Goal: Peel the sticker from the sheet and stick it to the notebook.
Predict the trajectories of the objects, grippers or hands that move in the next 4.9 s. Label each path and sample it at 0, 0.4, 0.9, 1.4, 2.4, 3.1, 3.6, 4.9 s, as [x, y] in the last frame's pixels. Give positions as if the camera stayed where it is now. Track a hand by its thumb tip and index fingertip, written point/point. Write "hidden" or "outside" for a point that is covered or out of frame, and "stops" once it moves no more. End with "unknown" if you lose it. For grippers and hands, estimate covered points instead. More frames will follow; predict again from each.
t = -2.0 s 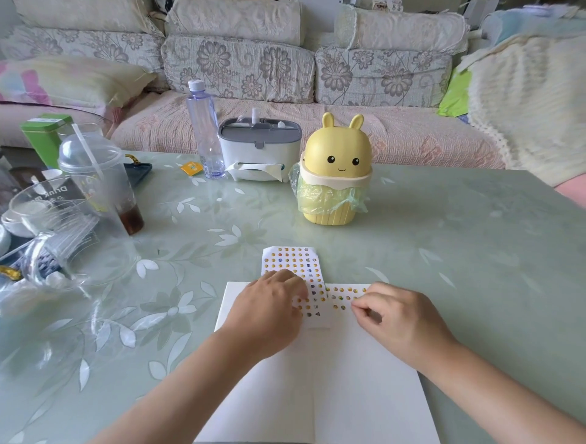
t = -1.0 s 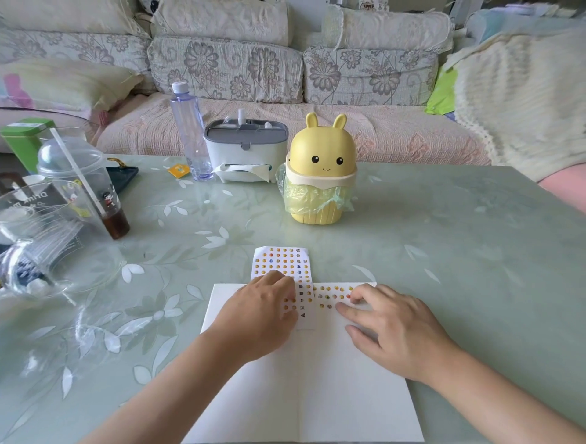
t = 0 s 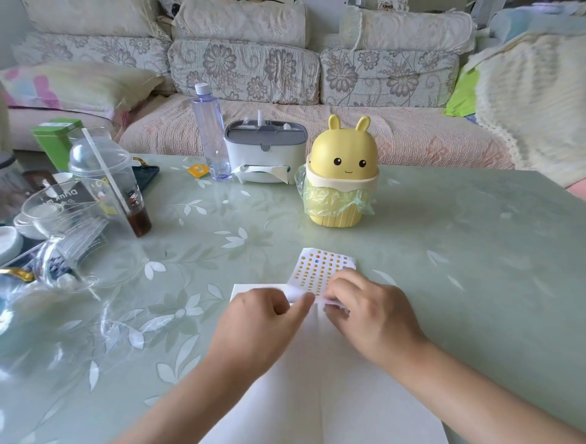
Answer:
white emoji sticker sheet: [318, 276] [307, 279] [311, 268] [309, 273] [303, 273] [294, 247] [299, 260] [299, 260]
tiny emoji sticker: hidden hidden hidden hidden hidden [305, 289] [354, 283] [368, 313]
left hand: [308, 295]/[275, 323] [301, 300]/[304, 309] [303, 293]/[312, 305] [311, 288]/[317, 302] [313, 290]/[322, 298] [275, 266]/[261, 241] [298, 295]/[303, 274] [319, 301]/[325, 276]
right hand: [333, 300]/[333, 303] [314, 307]/[313, 299] [309, 288]/[310, 286] [320, 284]/[321, 291] [324, 280]/[325, 292] [305, 290]/[309, 296] [357, 283]/[358, 293] [379, 325]/[374, 326]

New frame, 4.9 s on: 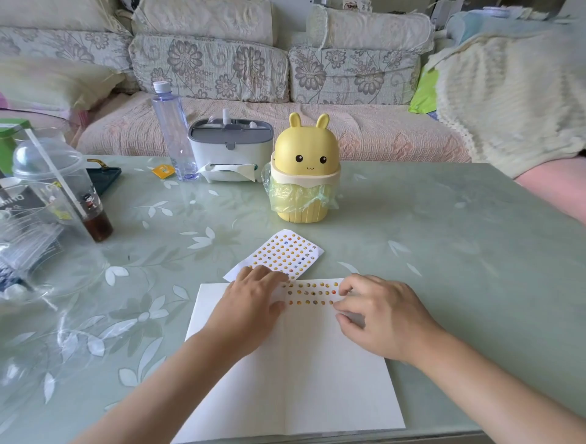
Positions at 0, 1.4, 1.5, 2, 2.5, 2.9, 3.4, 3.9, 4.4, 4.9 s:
white emoji sticker sheet: [277, 258] [274, 270] [273, 269] [279, 266] [276, 265] [282, 271] [295, 274] [302, 270] stops
tiny dark emoji sticker: hidden hidden hidden hidden hidden [262, 301] [332, 281] [337, 293] [346, 294] [336, 301]
left hand: [285, 295]/[291, 270] [259, 285]/[266, 296] [260, 282]/[269, 292] [271, 280]/[276, 283] [269, 282]/[272, 290] [251, 290]/[261, 278] [285, 299]/[296, 282] [295, 297]/[299, 283] stops
right hand: [341, 313]/[337, 315] [266, 287]/[266, 287] [266, 282]/[268, 285] [272, 276]/[275, 282] [282, 272]/[283, 288] [262, 300]/[270, 308] [334, 284]/[337, 294] [348, 290]/[354, 304] [351, 297]/[355, 306] [344, 301]/[346, 311]

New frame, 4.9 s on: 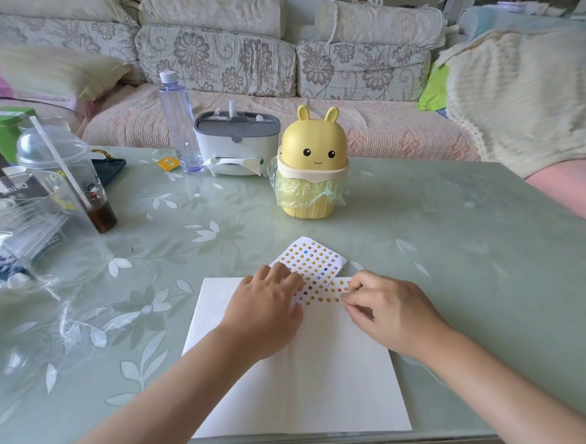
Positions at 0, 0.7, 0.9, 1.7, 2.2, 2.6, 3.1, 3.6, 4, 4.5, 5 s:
white emoji sticker sheet: [306, 266] [306, 266] [306, 266] [319, 272] [305, 268] [303, 260] [310, 261] [307, 259] [298, 263] [300, 268] [290, 262]
tiny dark emoji sticker: hidden hidden hidden hidden hidden hidden hidden hidden hidden [287, 293] [352, 279]
left hand: [301, 294]/[304, 278] [301, 294]/[306, 277] [303, 295]/[310, 276] [281, 292]/[276, 278] [291, 289]/[291, 301] [300, 282]/[308, 290] [315, 273]/[320, 283] [308, 272]/[312, 280] [289, 277]/[288, 277] [272, 302]/[288, 298] [299, 296]/[305, 280]
right hand: [350, 299]/[351, 309] [359, 320]/[350, 306] [364, 303]/[355, 292] [310, 309]/[310, 304] [297, 299]/[299, 289] [307, 280]/[305, 279] [325, 272]/[325, 282] [320, 271]/[318, 282] [304, 274]/[303, 285] [285, 295]/[294, 310] [355, 282]/[352, 289]

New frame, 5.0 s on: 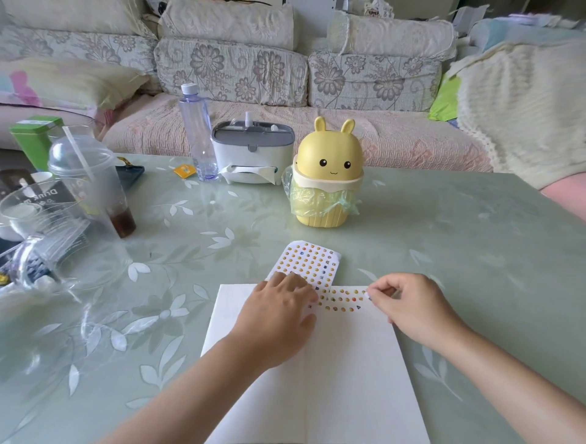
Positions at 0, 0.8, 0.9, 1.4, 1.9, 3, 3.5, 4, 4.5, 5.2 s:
white emoji sticker sheet: [306, 271] [314, 269] [314, 269] [322, 276] [316, 277] [303, 263] [304, 272] [303, 272] [314, 268] [297, 277]
tiny dark emoji sticker: [368, 289] [366, 308] stops
left hand: [315, 305]/[321, 289] [322, 304]/[327, 289] [321, 304]/[327, 290] [323, 318]/[330, 290] [306, 314]/[302, 287] [298, 282]/[308, 290] [307, 281]/[310, 296] [305, 277]/[313, 292] [316, 274]/[319, 289] [292, 283]/[291, 300]
right hand: [371, 292]/[369, 299] [378, 317]/[367, 314] [379, 323]/[361, 305] [359, 312]/[352, 305] [316, 314]/[311, 309] [303, 281]/[307, 280] [315, 280]/[320, 292] [312, 280]/[314, 288] [326, 274]/[328, 286] [302, 277]/[302, 289]

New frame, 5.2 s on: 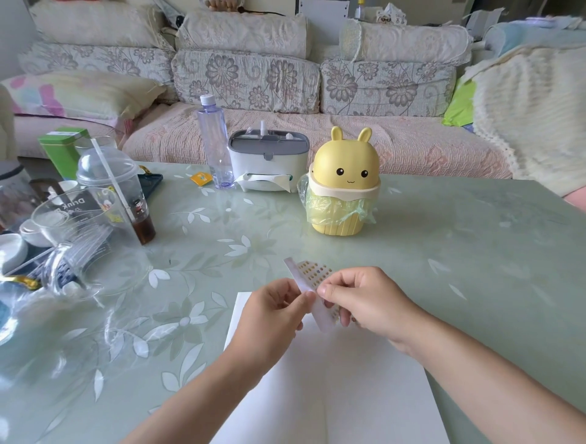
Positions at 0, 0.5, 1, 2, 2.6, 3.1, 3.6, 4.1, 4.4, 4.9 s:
white emoji sticker sheet: [314, 287] [322, 286] [304, 293] [310, 287] [310, 287] [310, 287] [331, 305] [317, 301] [315, 297] [318, 293]
tiny emoji sticker: hidden [311, 316] [329, 324] [400, 306] [392, 321] [391, 319] hidden hidden hidden hidden
left hand: [310, 294]/[309, 311] [299, 329]/[313, 314] [316, 333]/[324, 319] [355, 329]/[357, 309] [359, 333]/[360, 313] [360, 333]/[358, 315] [354, 333]/[356, 295] [334, 335]/[335, 308] [323, 307]/[323, 312] [310, 305]/[311, 304]
right hand: [320, 287]/[320, 300] [312, 317]/[320, 325] [333, 325]/[336, 333] [405, 314]/[408, 320] [400, 322]/[403, 332] [413, 347]/[389, 326] [379, 334]/[367, 315] [342, 320]/[339, 309] [342, 308]/[337, 310] [350, 304]/[333, 298]

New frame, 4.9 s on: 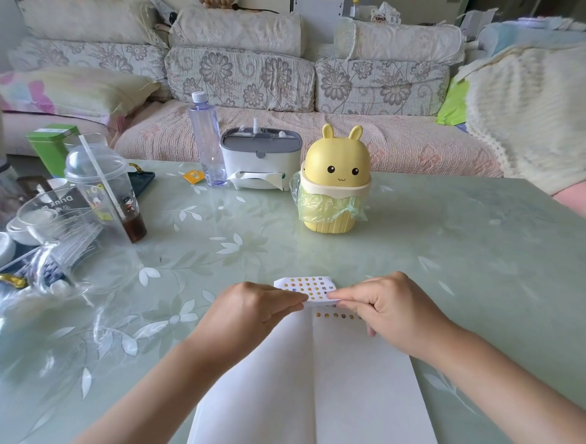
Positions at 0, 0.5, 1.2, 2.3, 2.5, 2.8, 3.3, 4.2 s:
white emoji sticker sheet: [309, 290] [313, 278] [297, 270] [300, 275] [297, 275] [296, 276] [301, 277] [280, 284]
left hand: [299, 301]/[301, 300] [291, 292]/[299, 313] [294, 290]/[306, 299] [310, 287]/[317, 297] [307, 286]/[314, 294] [312, 290]/[317, 302] [306, 285]/[313, 297] [263, 293]/[252, 301]
right hand: [339, 300]/[322, 294] [346, 283]/[333, 274] [307, 290]/[306, 291] [317, 284]/[316, 294] [311, 285]/[310, 293] [319, 288]/[313, 298] [317, 286]/[318, 296] [285, 297]/[288, 307]

